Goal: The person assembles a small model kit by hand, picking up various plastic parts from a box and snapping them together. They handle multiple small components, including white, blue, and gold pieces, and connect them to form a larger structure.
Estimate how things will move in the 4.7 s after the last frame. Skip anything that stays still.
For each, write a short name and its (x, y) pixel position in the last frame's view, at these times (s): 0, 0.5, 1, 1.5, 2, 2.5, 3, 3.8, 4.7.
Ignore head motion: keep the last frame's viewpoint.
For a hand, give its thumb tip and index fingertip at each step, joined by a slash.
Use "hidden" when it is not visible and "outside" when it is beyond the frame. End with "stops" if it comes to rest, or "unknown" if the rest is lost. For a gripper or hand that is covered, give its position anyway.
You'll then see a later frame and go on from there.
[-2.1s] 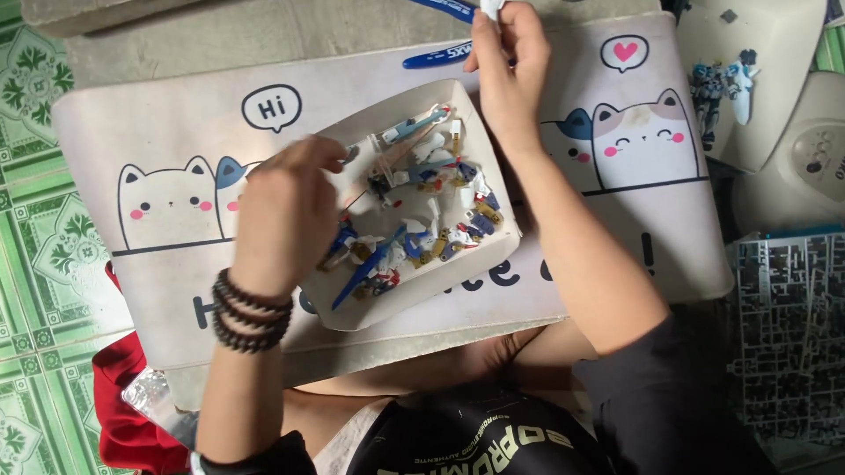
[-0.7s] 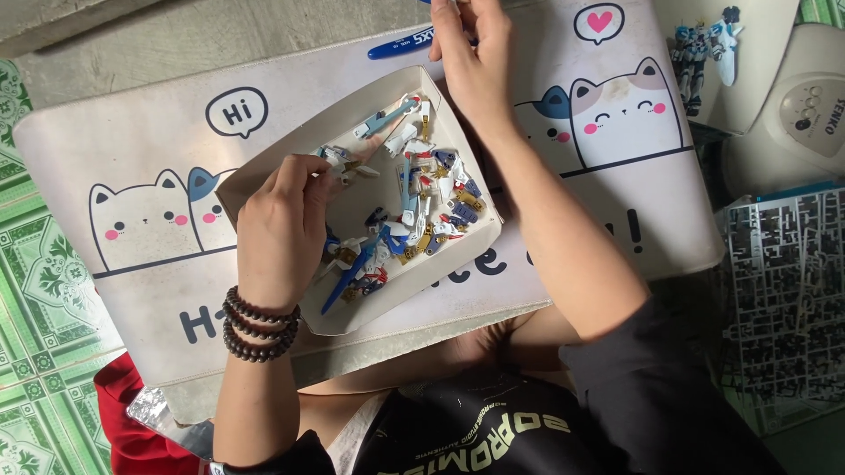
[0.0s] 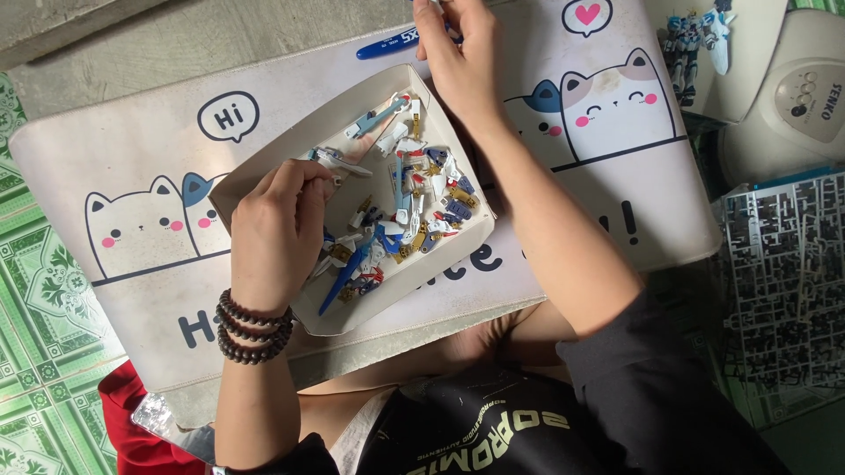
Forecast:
white cardboard parts box: (357, 198) (349, 189) (340, 188) (353, 208) stops
white and blue model limb: hidden hidden hidden hidden hidden hidden hidden (337, 148) (338, 169)
small gold joint piece: hidden hidden hidden hidden hidden hidden hidden (306, 162) (314, 181)
left hand: (316, 187)/(323, 183) (334, 228)/(373, 225) (338, 228)/(382, 210) (343, 204)/(374, 185) (348, 232)/(395, 201) (343, 225)/(388, 195) (404, 234)/(426, 204) (303, 184)/(287, 171) (314, 202)/(303, 182)
right hand: (416, 8)/(409, 1) (418, 8)/(410, 10) (410, 11)/(408, 15) (408, 15)/(404, 22) (403, 21)/(399, 9) (407, 30)/(404, 22) (403, 27)/(401, 29) (350, 169)/(325, 141) (349, 177)/(320, 160)

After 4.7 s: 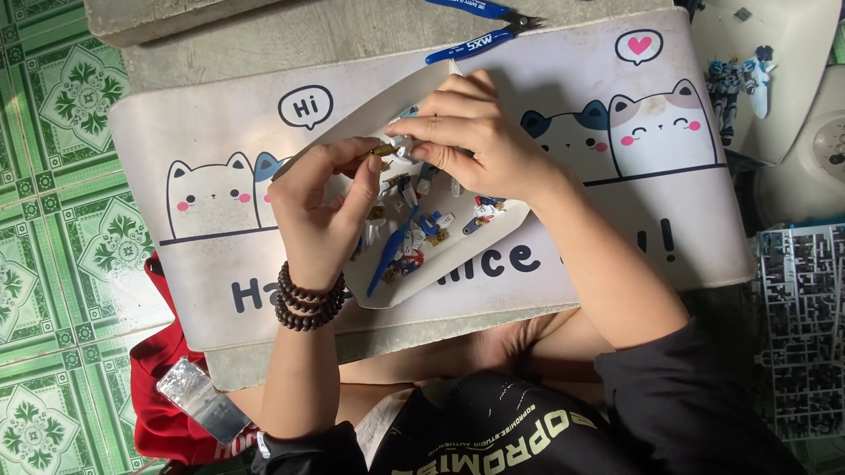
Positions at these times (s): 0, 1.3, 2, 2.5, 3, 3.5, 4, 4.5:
white and blue model limb: (401, 146) (395, 147) (400, 153) (400, 150) (468, 90) (444, 103) (449, 99) (442, 109)
small gold joint piece: (383, 150) (371, 151) (377, 155) (373, 148) (431, 67) (415, 86) (422, 88) (414, 108)
left hand: (380, 169)/(374, 150) (382, 162)/(375, 147) (385, 167)/(381, 156) (385, 160)/(381, 144) (268, 147)/(277, 139) (286, 156)/(299, 150) (453, 189)/(464, 163) (414, 177)/(420, 145)
right hand: (409, 155)/(388, 136) (405, 154)/(409, 143) (413, 149)/(415, 149) (411, 151)/(409, 144) (455, 97)/(461, 76) (432, 122)/(432, 104) (436, 119)/(439, 113) (443, 123)/(443, 98)

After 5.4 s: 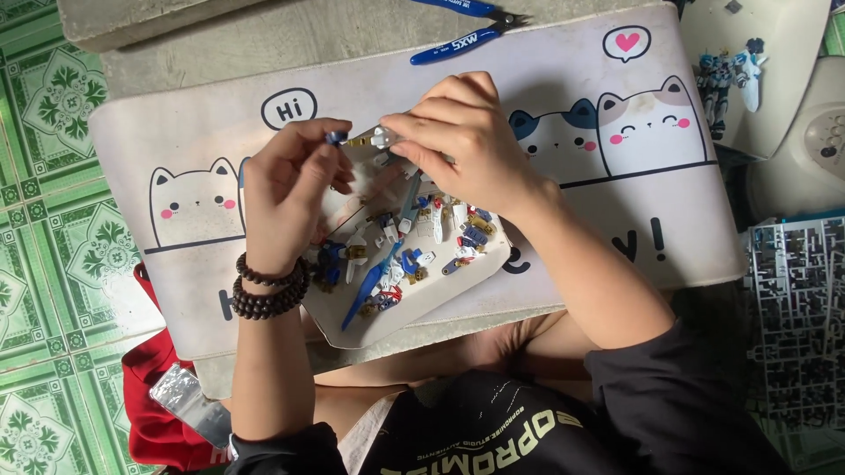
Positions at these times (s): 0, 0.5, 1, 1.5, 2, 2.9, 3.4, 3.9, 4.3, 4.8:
white and blue model limb: (387, 137) (386, 142) (386, 149) (392, 148) (389, 152) (391, 158) (393, 160) (396, 160) stops
small gold joint piece: (360, 140) (366, 146) (361, 148) (361, 144) (358, 150) (359, 157) hidden hidden hidden hidden
dark blue and gold armor piece: (335, 137) (354, 145) (345, 151) (333, 141) (338, 147) (342, 159) (360, 161) (366, 164) (357, 165) (365, 170)
left hand: (330, 154)/(344, 128) (343, 153)/(350, 141) (365, 169)/(355, 138) (349, 158)/(343, 133) (318, 146)/(351, 167) (326, 146)/(341, 188) (337, 157)/(342, 135) (389, 175)/(378, 150) (388, 183)/(358, 138) (387, 185)/(372, 170)
right hand: (397, 145)/(382, 129) (397, 149)/(380, 131) (393, 157)/(381, 142) (395, 166)/(388, 147) (392, 166)/(381, 143) (392, 165)/(387, 152) (394, 170)/(384, 156) (391, 168)/(393, 158) (390, 178)/(388, 153) (387, 176)/(405, 167)

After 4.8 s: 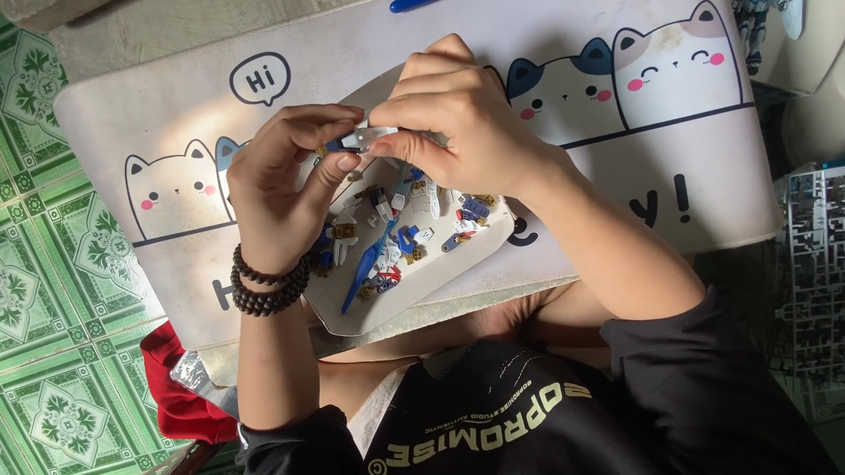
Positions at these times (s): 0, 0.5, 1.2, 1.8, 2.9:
white and blue model limb: (376, 135) (376, 130) (376, 135) (381, 127) (357, 121)
left hand: (364, 161)/(343, 145) (360, 153)/(347, 141) (325, 131)/(337, 118) (347, 151)/(334, 123) (297, 171)/(276, 105)
right hand: (360, 151)/(381, 138) (373, 148)/(377, 137) (367, 149)/(374, 160) (377, 141)/(376, 137) (367, 114)/(344, 100)

